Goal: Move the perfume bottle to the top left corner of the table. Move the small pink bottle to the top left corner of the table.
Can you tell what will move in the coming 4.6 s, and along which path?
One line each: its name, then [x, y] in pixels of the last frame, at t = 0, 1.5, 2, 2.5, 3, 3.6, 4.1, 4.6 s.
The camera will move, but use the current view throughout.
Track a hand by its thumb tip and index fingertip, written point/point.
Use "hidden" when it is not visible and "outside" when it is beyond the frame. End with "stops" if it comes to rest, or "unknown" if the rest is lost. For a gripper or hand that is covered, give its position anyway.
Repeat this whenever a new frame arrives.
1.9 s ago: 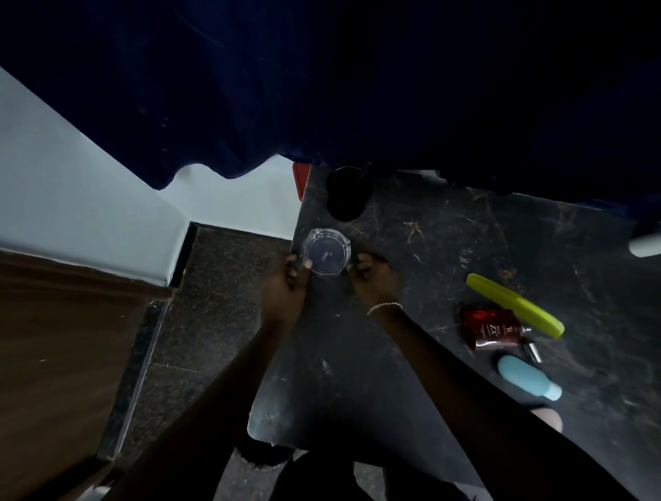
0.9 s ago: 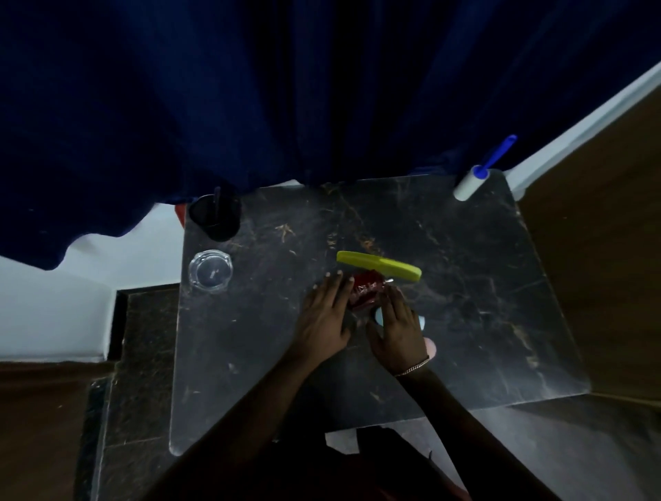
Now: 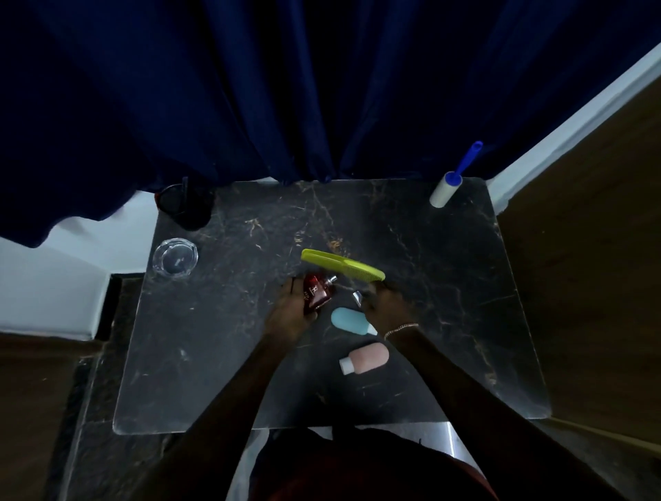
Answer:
red perfume bottle: [315, 292] [276, 304] [257, 289] [254, 262] [240, 218] [233, 205] stops
silver perfume cap: [358, 299] [301, 269] [279, 253] [264, 231] [237, 198] [226, 189] [222, 190] [221, 191]
left hand: [316, 316]/[302, 276] [289, 334]/[258, 282] [280, 313]/[243, 266] [252, 282]/[237, 255] [238, 238]/[228, 212] [232, 226]/[219, 200] [232, 225]/[218, 204] [243, 262]/[228, 236]
right hand: [360, 296]/[370, 290] [300, 274]/[299, 258] [271, 274]/[285, 248] [252, 270]/[263, 253] [239, 223]/[241, 204] [233, 213]/[232, 195] [238, 219]/[243, 189] [265, 264]/[281, 230]

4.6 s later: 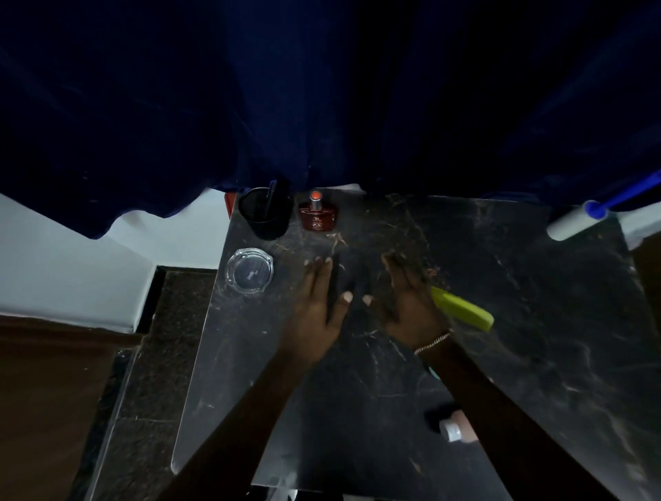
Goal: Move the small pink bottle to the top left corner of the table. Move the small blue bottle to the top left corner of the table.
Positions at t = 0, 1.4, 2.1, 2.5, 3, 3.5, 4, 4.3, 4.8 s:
small pink bottle: [461, 427] [477, 426] [367, 343] [325, 268] [312, 260] stops
left hand: [346, 292]/[326, 257] [465, 441]/[453, 421] [360, 369]/[350, 347] [314, 282]/[312, 269] [305, 271]/[302, 258] [306, 270]/[303, 257] [306, 278]/[297, 261] [312, 314]/[301, 292] [376, 370]/[365, 334]
right hand: [368, 296]/[388, 255] [493, 447]/[501, 429] [361, 371]/[368, 358] [331, 283]/[327, 273] [319, 270]/[317, 256] [319, 272]/[320, 255] [322, 278]/[331, 253] [332, 311]/[348, 285] [399, 373]/[415, 339]

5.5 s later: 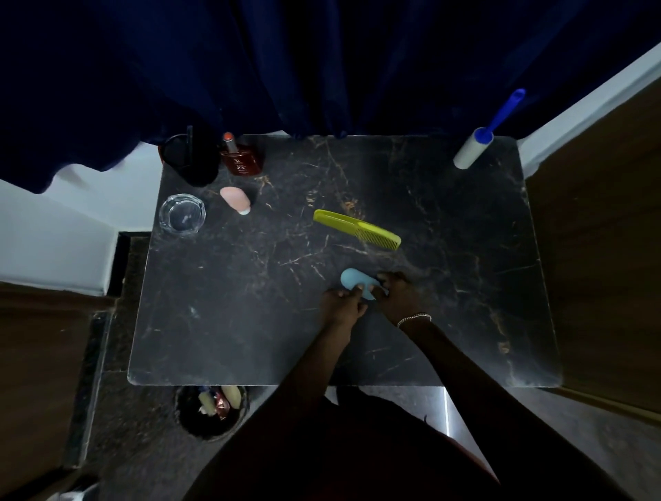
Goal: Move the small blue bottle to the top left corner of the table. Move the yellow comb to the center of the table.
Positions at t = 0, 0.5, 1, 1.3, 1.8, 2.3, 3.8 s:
small blue bottle: [359, 283] [319, 275] [244, 244] [234, 235] stops
left hand: [362, 285]/[361, 294] [317, 284]/[312, 280] [237, 251]/[232, 245] [223, 247]/[220, 235] [226, 247]/[224, 235] [223, 254]/[212, 230] [348, 242]/[333, 222]
right hand: [370, 290]/[378, 282] [321, 293]/[333, 284] [242, 257]/[254, 248] [239, 247]/[247, 230] [238, 245]/[251, 221] [240, 256]/[256, 224] [363, 243]/[370, 219]

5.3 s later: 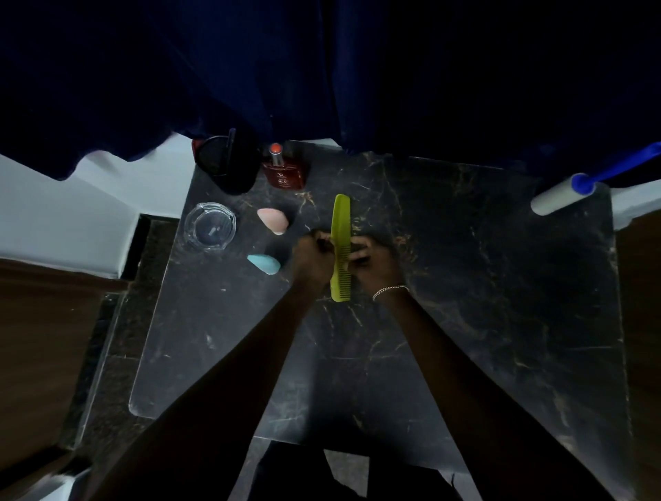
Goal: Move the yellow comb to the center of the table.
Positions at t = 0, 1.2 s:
yellow comb: [341, 248] [319, 226]

